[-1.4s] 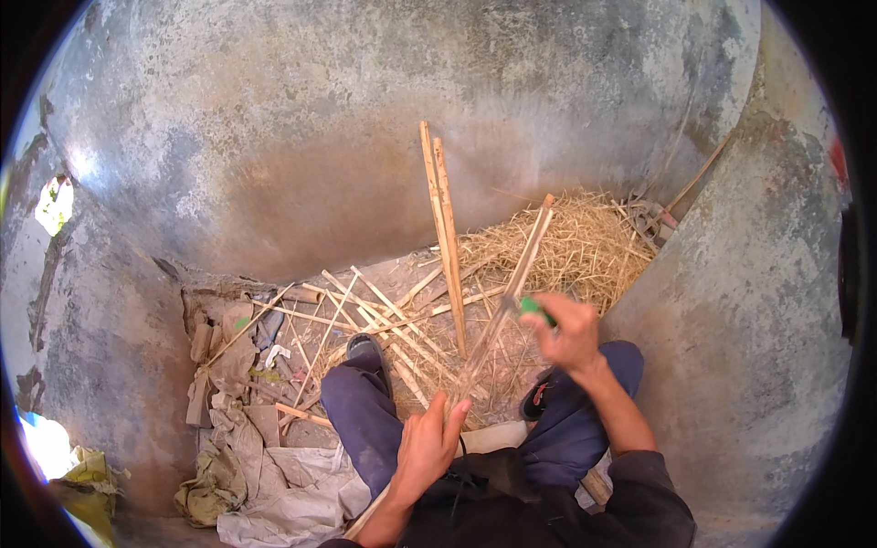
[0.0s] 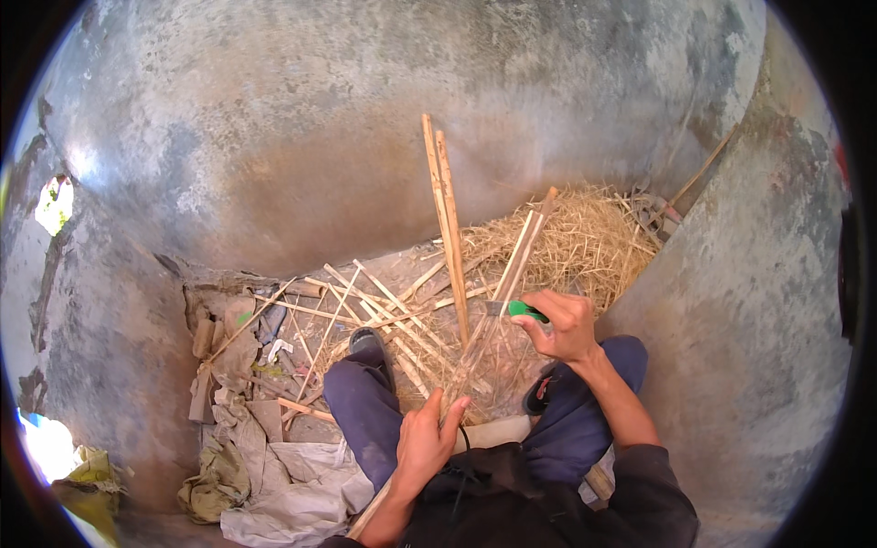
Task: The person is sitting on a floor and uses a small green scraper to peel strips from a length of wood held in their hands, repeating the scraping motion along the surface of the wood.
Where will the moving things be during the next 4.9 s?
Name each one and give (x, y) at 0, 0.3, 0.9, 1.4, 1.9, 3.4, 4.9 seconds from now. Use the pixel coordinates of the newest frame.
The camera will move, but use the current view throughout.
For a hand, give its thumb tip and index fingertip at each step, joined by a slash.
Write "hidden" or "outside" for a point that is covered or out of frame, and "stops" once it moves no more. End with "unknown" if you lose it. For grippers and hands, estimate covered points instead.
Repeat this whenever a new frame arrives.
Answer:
green utility knife: (522, 311) (580, 244) (550, 285) (488, 366) (571, 243) (542, 256) (517, 295)
long flat wooden strip: (463, 373) (433, 404) (452, 406) (463, 371) (454, 399) (439, 387) (294, 262)
left hand: (464, 400)/(446, 403) (441, 417)/(429, 424) (453, 404)/(446, 435) (455, 387)/(453, 416) (449, 408)/(444, 437) (449, 392)/(432, 398) (351, 283)/(359, 255)
right hand: (514, 313)/(522, 300) (570, 244)/(578, 245) (521, 291)/(510, 281) (480, 377)/(489, 355) (555, 252)/(559, 246) (527, 254)/(520, 247) (501, 297)/(491, 293)

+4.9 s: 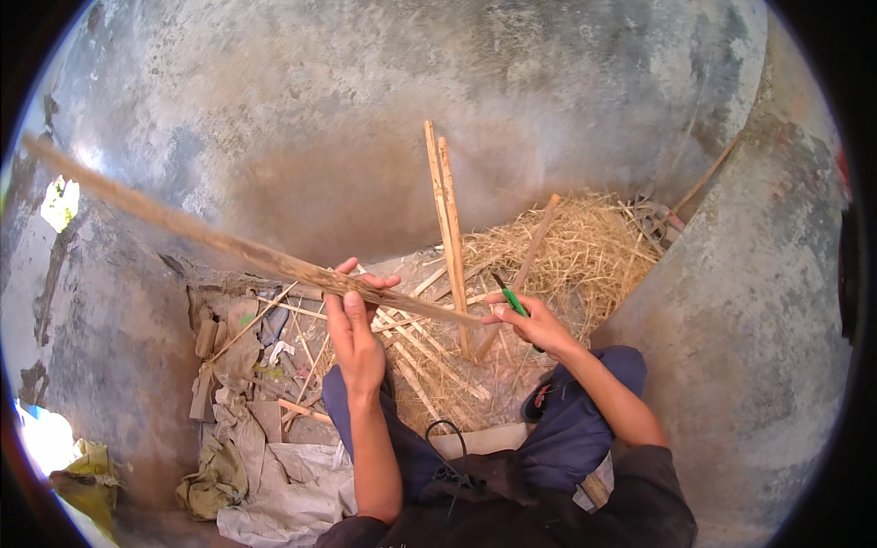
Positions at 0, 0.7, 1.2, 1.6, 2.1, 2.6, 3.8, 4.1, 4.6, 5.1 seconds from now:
green utility knife: (515, 304) (575, 254) (570, 259) (556, 268) (585, 259) (502, 353) (486, 356) (509, 325) (501, 334) (542, 271)
long flat wooden strip: (295, 269) (428, 235) (486, 320) (474, 321) (497, 318) (481, 302) (484, 311) (481, 317) (485, 326) (473, 341)
left hand: (348, 290)/(357, 263) (379, 344)/(390, 352) (399, 418)/(388, 412) (405, 406)/(391, 390) (417, 410)/(406, 389) (438, 398)/(425, 379) (444, 388)/(442, 385) (430, 401)/(435, 400) (432, 413)/(429, 415) (410, 429)/(408, 431)
right hand: (499, 306)/(490, 302) (554, 252)/(544, 238) (545, 248)/(530, 244) (531, 261)/(518, 254) (553, 258)/(547, 240) (491, 362)/(500, 341) (481, 360)/(491, 341) (499, 336)/(509, 318) (494, 346)/(503, 329) (535, 277)/(542, 265)

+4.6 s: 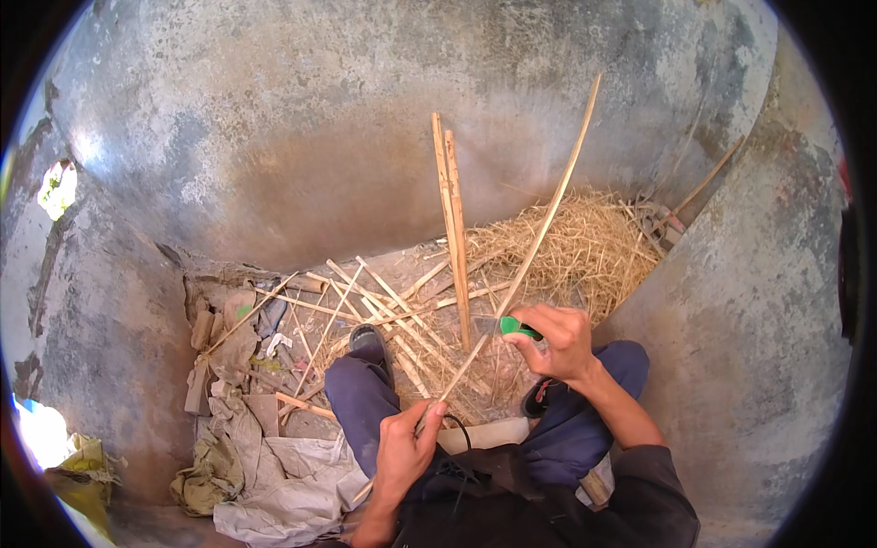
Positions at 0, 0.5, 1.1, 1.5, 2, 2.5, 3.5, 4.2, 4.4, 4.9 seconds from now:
green utility knife: (513, 326) (553, 265) (543, 291) (540, 301) (524, 268) (498, 177) (531, 310) (480, 372) (477, 372) (487, 354)
long flat wooden strip: (496, 318) (482, 333) (492, 315) (492, 321) (451, 342) (408, 347) (452, 326) (490, 327) (484, 330) (477, 333)
left hand: (441, 405)/(437, 407) (418, 422)/(415, 423) (442, 387)/(421, 351) (428, 379)/(428, 368) (404, 404)/(404, 399) (377, 405)/(388, 408) (421, 399)/(424, 382) (457, 391)/(448, 375) (451, 393)/(444, 377) (442, 398)/(438, 383)
right hand: (506, 338)/(515, 320) (546, 270)/(553, 258) (532, 299)/(541, 281) (531, 307)/(541, 292) (519, 273)/(524, 262) (495, 174)/(501, 176) (523, 318)/(525, 306) (471, 384)/(484, 363) (473, 382)/(483, 362) (487, 357)/(496, 339)

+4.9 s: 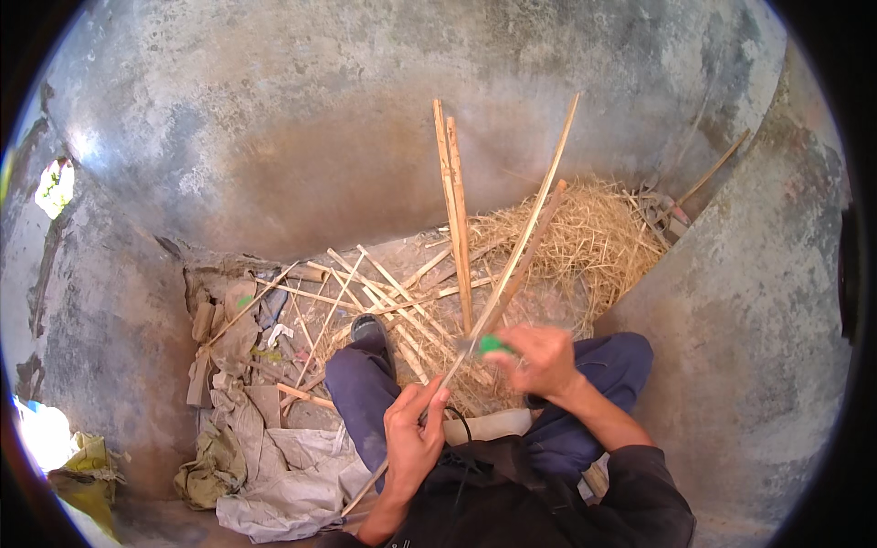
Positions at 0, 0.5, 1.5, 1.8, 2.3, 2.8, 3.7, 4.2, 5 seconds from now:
green utility knife: (491, 347) (520, 318) (527, 313) (535, 294) (558, 205) (575, 205) (486, 368) (529, 312) (481, 371)
long flat wooden strip: (480, 325) (488, 323) (482, 341) (473, 352) (456, 362) (441, 356) (486, 338) (490, 346) (482, 330)
left hand: (444, 392)/(440, 376) (443, 393)/(440, 386) (455, 386)/(454, 368) (448, 395)/(447, 379) (434, 401)/(433, 389) (422, 395)/(417, 385) (472, 381)/(464, 387) (469, 390)/(467, 373) (470, 379)/(467, 377)
right hand: (491, 349)/(499, 331) (512, 327)/(521, 309) (518, 324)/(527, 306) (527, 302)/(535, 287) (550, 205)/(552, 204) (568, 208)/(568, 209) (481, 382)/(490, 360) (520, 321)/(527, 307) (478, 380)/(487, 361)

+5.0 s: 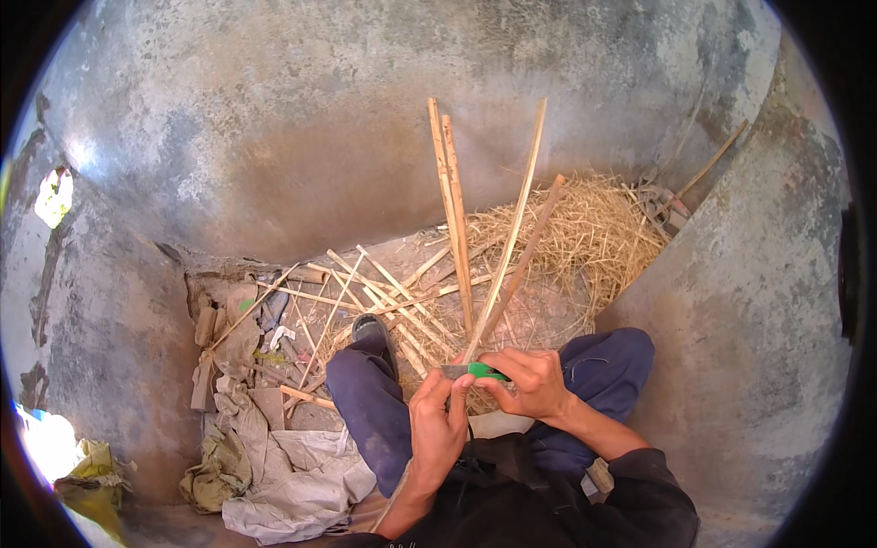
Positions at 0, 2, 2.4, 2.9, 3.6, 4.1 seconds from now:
green utility knife: (480, 370) (536, 307) (525, 315) (527, 300) (576, 207) (497, 297)
long flat wooden strip: (480, 329) (485, 330) (485, 330) (471, 355) (420, 368) (349, 377)
left hand: (468, 378)/(466, 376) (465, 379)/(455, 355) (474, 368)/(464, 344) (464, 383)/(457, 365) (409, 397)/(421, 397) (405, 359)/(399, 350)
right hand: (477, 379)/(485, 360) (527, 316)/(535, 299) (517, 326)/(526, 309) (519, 308)/(527, 294) (568, 210)/(576, 215) (491, 317)/(487, 304)

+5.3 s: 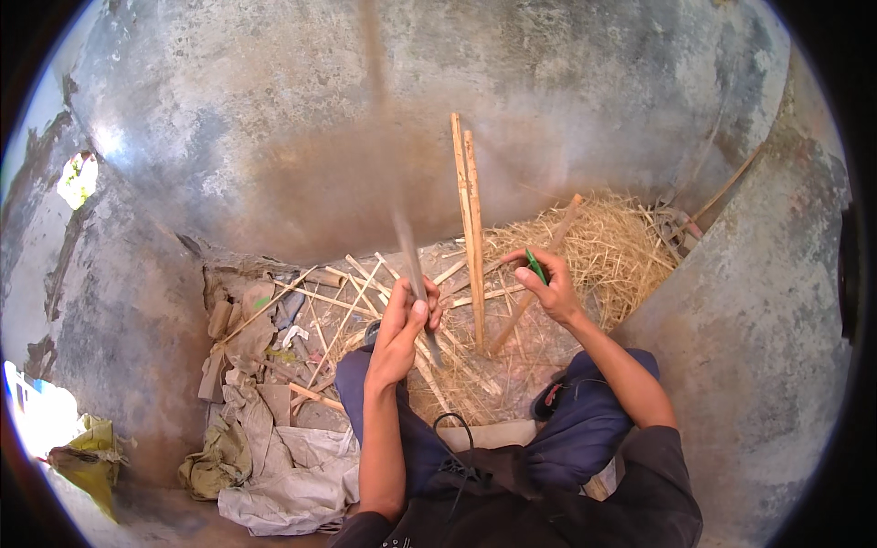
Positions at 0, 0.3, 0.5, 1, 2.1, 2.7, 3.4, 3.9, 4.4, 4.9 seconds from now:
green utility knife: (536, 269) (547, 266) (516, 318) (489, 350) (562, 263) (556, 253) (557, 287) (545, 285) (536, 290) (589, 238)
long flat wooden strip: (404, 233) (495, 250) (499, 257) (509, 276) (506, 309) (491, 306) (520, 303) (506, 304) (496, 310) (448, 313)
left hand: (426, 299)/(433, 288) (440, 339)/(448, 325) (448, 353)/(462, 341) (468, 365)/(462, 368) (445, 408)/(446, 393) (414, 409)/(416, 402) (453, 370)/(470, 370) (448, 381)/(467, 384) (443, 387)/(460, 394) (417, 379)/(418, 380)
right hand: (518, 270)/(505, 261) (538, 272)/(535, 257) (502, 332)/(514, 309) (482, 363)/(493, 339) (551, 268)/(560, 254) (545, 258)/(553, 246) (543, 293)/(557, 276) (532, 293)/(548, 276) (526, 299)/(542, 280) (573, 241)/(583, 235)

